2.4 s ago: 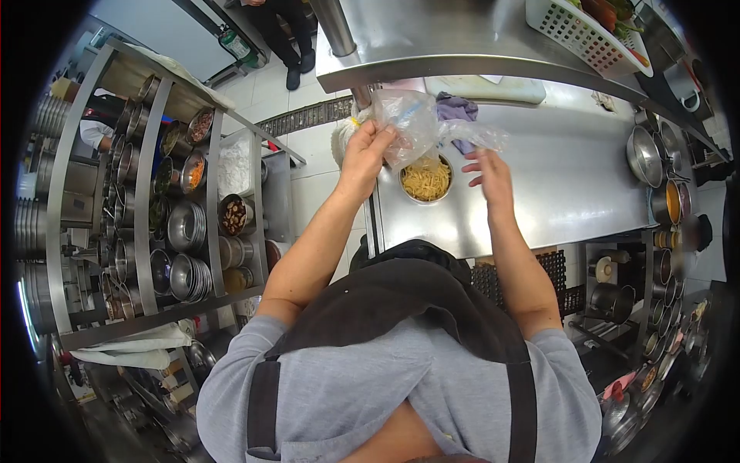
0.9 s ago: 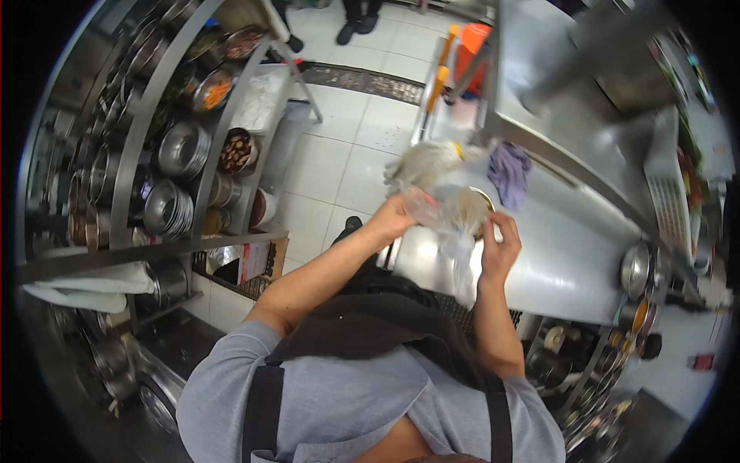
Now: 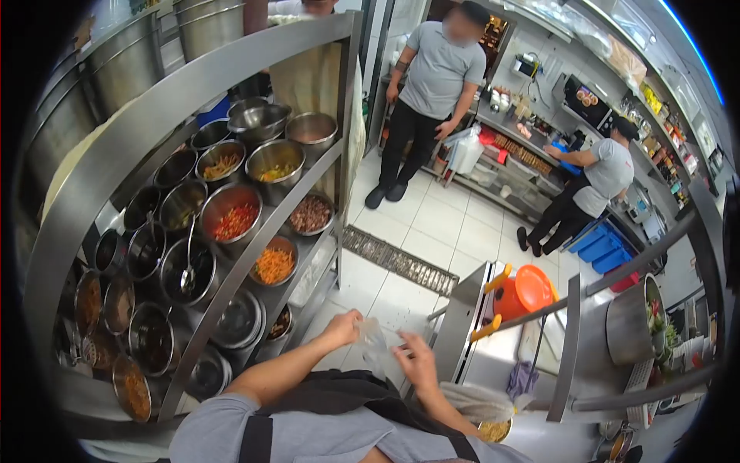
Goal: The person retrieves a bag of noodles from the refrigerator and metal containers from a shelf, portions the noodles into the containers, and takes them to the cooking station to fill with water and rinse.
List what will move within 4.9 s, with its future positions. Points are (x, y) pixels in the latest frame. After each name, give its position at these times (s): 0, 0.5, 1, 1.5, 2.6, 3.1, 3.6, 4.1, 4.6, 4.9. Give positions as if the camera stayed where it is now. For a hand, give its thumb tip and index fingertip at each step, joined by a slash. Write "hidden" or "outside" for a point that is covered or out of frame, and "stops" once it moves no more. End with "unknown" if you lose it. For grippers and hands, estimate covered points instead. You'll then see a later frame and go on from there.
clear plastic bag: (376, 344) (436, 243) (427, 195) (316, 161) (298, 174) hidden hidden hidden hidden hidden
metal cup of yellow noodles: (494, 429) (494, 429) (494, 429) (494, 429) (494, 429) (494, 429) (494, 429) (494, 429) (494, 434) (485, 454)
left hand: (357, 327)/(360, 315) (421, 246)/(417, 240) (412, 205)/(412, 202) (301, 177)/(300, 178) (390, 232)/(386, 233) (403, 242)/(404, 243) (429, 289)/(429, 294) (446, 456)/(439, 452) (488, 427)/(480, 420) (479, 441)/(479, 440)
right hand: (397, 347)/(402, 332) (424, 265)/(425, 255) (443, 211)/(446, 203) (445, 205)/(446, 206) (465, 263)/(467, 264) (457, 298)/(459, 302) (387, 384)/(384, 388) outside (283, 442)/(280, 439) outside

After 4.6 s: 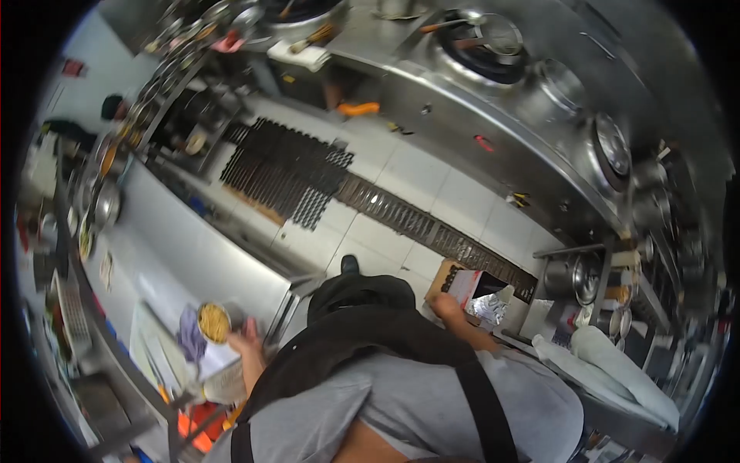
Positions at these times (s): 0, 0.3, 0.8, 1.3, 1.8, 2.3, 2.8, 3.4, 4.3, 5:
metal cup of yellow noodles: (217, 322) (225, 294) (405, 135) (561, 121) (587, 123) (589, 117) (590, 103) (592, 114) (584, 68) (585, 79)
chrome swivel faucet spout: (590, 49) (590, 49) (590, 49) (590, 49) (590, 49) (606, 57) stops
left hand: (224, 323)/(233, 320) (232, 303)/(232, 297) (378, 154)/(379, 158) (534, 125)/(531, 131) (583, 55)/(577, 51) (600, 61)/(599, 52) (571, 108)/(567, 110) (574, 111)/(573, 109) (575, 65)/(574, 66) (575, 74)/(574, 75)
right hand: (435, 300)/(437, 299) (412, 235)/(415, 232) (460, 195)/(462, 188) (550, 151)/(557, 142) (576, 146)/(583, 147) (578, 140)/(585, 141) (581, 123)/(586, 124) (590, 133)/(598, 132) (567, 205)/(567, 212) (566, 203)/(565, 212)

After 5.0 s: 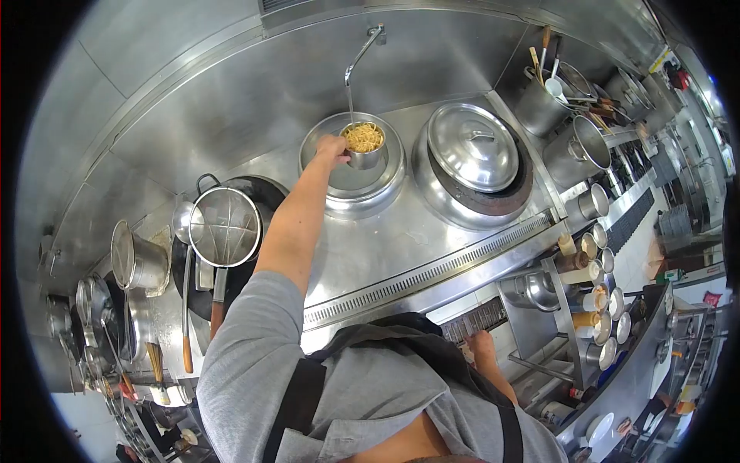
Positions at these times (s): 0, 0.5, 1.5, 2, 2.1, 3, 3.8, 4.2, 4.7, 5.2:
metal cup of yellow noodles: (363, 142) (352, 109) (345, 143) (363, 139) (366, 134) (345, 113) (352, 108) (341, 118) (338, 136) (346, 143)
left hand: (346, 141)/(347, 141) (338, 113)/(338, 112) (329, 141)/(329, 140) (345, 135)/(346, 135) (348, 131)/(349, 132) (328, 113)/(329, 114) (337, 109)/(336, 108) (326, 117)/(326, 119) (323, 135)/(322, 137) (330, 143)/(330, 143)

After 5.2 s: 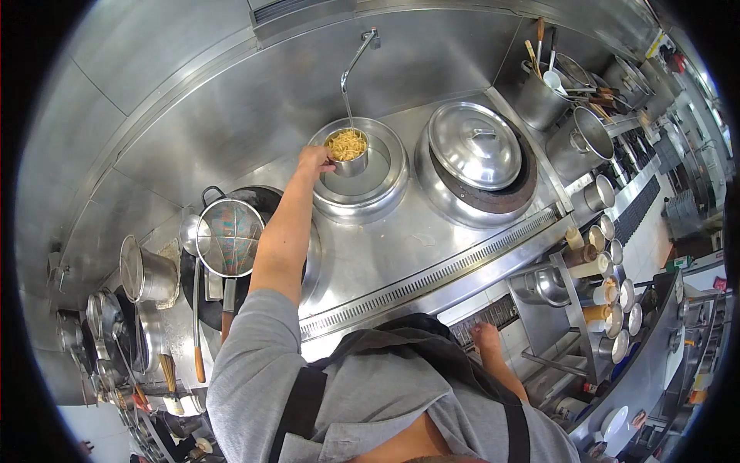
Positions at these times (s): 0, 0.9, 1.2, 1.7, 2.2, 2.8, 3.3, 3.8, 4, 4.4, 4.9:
metal cup of yellow noodles: (347, 149) (371, 133) (360, 120) (338, 124) (341, 146) (354, 157) (366, 143) (350, 121) (345, 116) (340, 126) (339, 141)
left hand: (331, 150)/(331, 150) (353, 131)/(355, 132) (344, 122)/(344, 122) (322, 126)/(322, 126) (327, 148)/(325, 147) (339, 155)/(339, 156) (349, 141)/(351, 141) (337, 123)/(336, 121) (332, 119)/(329, 119) (329, 126)/(327, 125) (324, 141)/(324, 141)

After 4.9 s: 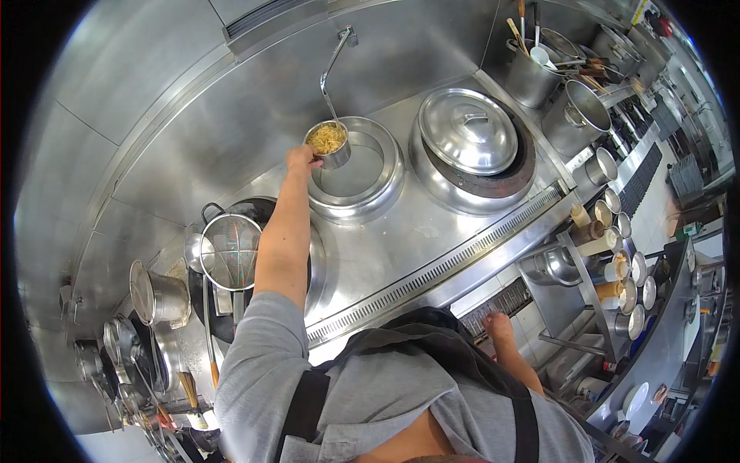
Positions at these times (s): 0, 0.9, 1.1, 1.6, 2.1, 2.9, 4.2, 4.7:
metal cup of yellow noodles: (328, 144) (371, 169) (399, 196) (425, 252) (429, 247) (404, 279) (415, 278) (379, 181)
left hand: (314, 145)/(313, 146) (350, 168)/(349, 168) (374, 188)/(371, 189) (409, 234)/(400, 233) (419, 228)/(416, 216) (398, 253)/(408, 253) (406, 255)/(415, 256) (379, 169)/(379, 164)
right hand: (486, 317)/(487, 317) (473, 299)/(477, 299) (456, 264)/(461, 248) (441, 276)/(450, 256) (435, 264)/(442, 244) (386, 270)/(398, 254) (392, 266)/(411, 252) (385, 194)/(392, 180)

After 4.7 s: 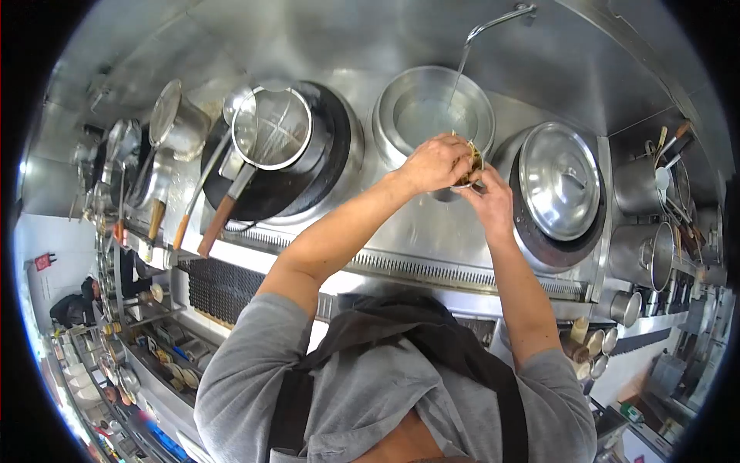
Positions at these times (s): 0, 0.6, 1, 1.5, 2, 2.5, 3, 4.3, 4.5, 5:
metal cup of yellow noodles: (459, 169) (471, 85) (464, 88) (465, 90) (463, 91) (466, 92) (449, 93) (426, 87) (422, 97) (450, 107)
left hand: (467, 158)/(470, 153) (473, 48)/(475, 51) (470, 68)/(468, 66) (454, 72)/(463, 66) (460, 69)/(465, 57) (415, 73)/(415, 66) (430, 78)/(426, 79) (403, 76)/(405, 81) (402, 87)/(398, 89) (430, 93)/(430, 96)
right hand: (455, 186)/(472, 177) (471, 102)/(484, 95) (468, 105)/(482, 98) (468, 107)/(481, 100) (467, 108)/(481, 101) (472, 108)/(484, 103) (463, 112)/(475, 103) (478, 272)/(483, 262) (468, 271)/(473, 262) (472, 276)/(477, 265)

